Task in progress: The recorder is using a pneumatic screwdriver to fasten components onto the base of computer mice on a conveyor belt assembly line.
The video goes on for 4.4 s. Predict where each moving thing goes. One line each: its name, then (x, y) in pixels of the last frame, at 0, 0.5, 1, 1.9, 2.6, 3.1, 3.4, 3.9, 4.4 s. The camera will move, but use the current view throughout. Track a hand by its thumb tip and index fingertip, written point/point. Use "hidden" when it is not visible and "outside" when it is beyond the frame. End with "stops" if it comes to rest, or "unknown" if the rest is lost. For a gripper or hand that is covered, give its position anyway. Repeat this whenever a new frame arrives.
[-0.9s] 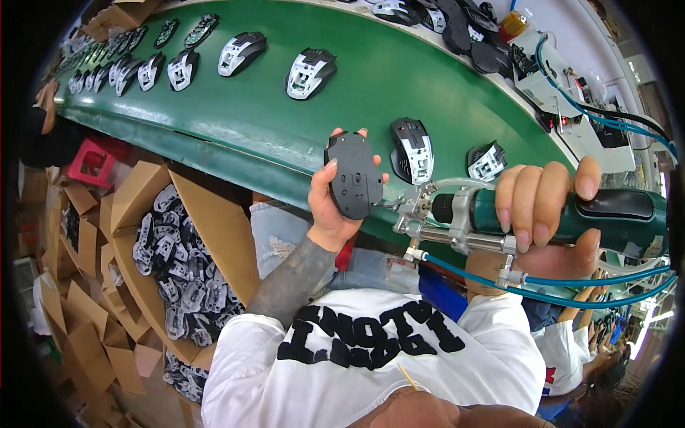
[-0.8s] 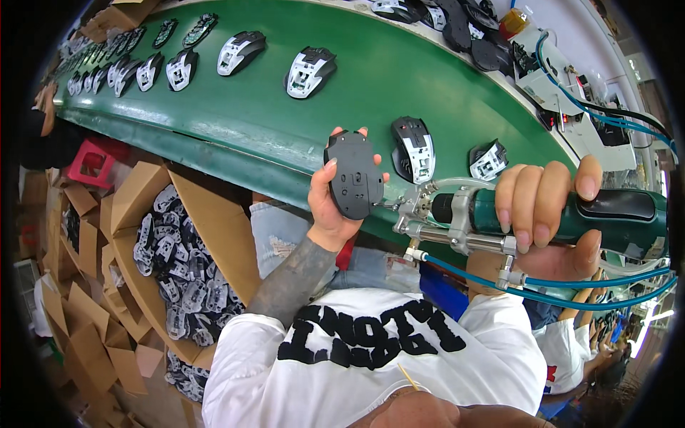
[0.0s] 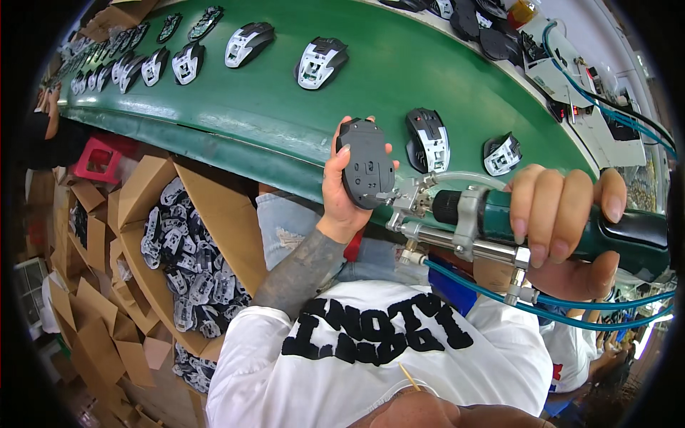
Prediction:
green pneumatic screwdriver: (535, 223) (535, 217) (580, 204) (548, 173) (553, 180) (552, 178) (555, 179) (555, 178) (574, 236)
black and white computer mouse: (365, 163) (372, 157) (408, 97) stops
black and white computer mouse: (321, 62) (321, 62) (324, 63) (370, 177) (377, 182) (375, 180) (374, 181) (376, 184) (372, 172)
left hand: (345, 150)/(351, 117) (365, 141)/(362, 111) (334, 70)/(322, 46) (344, 155)/(365, 128) (360, 155)/(377, 131) (359, 155)/(375, 130) (357, 155)/(375, 130) (361, 158)/(382, 133) (359, 154)/(366, 120)
right hand: (614, 282)/(618, 216) (608, 274)/(607, 197) (648, 228)/(643, 166) (610, 202)/(599, 144) (627, 226)/(626, 155) (630, 222)/(626, 151) (631, 220)/(630, 151) (629, 219)/(629, 164) (641, 284)/(650, 229)

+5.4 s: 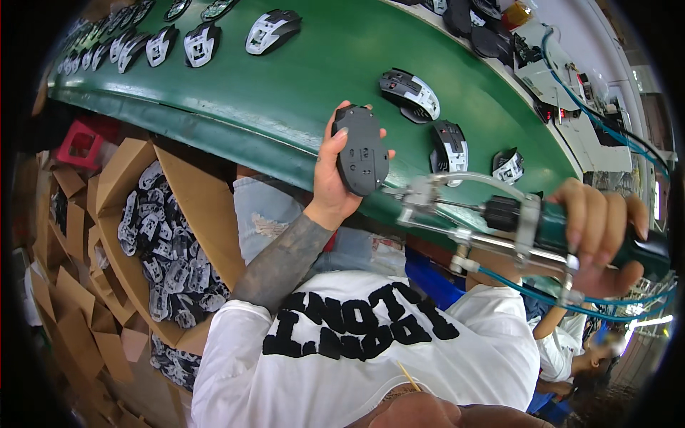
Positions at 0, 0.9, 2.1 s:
green pneumatic screwdriver: (559, 230) (531, 174) (539, 143)
black and white computer mouse: (361, 150) (369, 135) (388, 95)
black and white computer mouse: (273, 31) (273, 31) (359, 157)
left hand: (348, 130)/(356, 102) (362, 109)/(367, 92) (340, 136)/(359, 112)
right hand: (634, 287)/(647, 230) (616, 226)/(606, 147) (614, 175)/(599, 109)

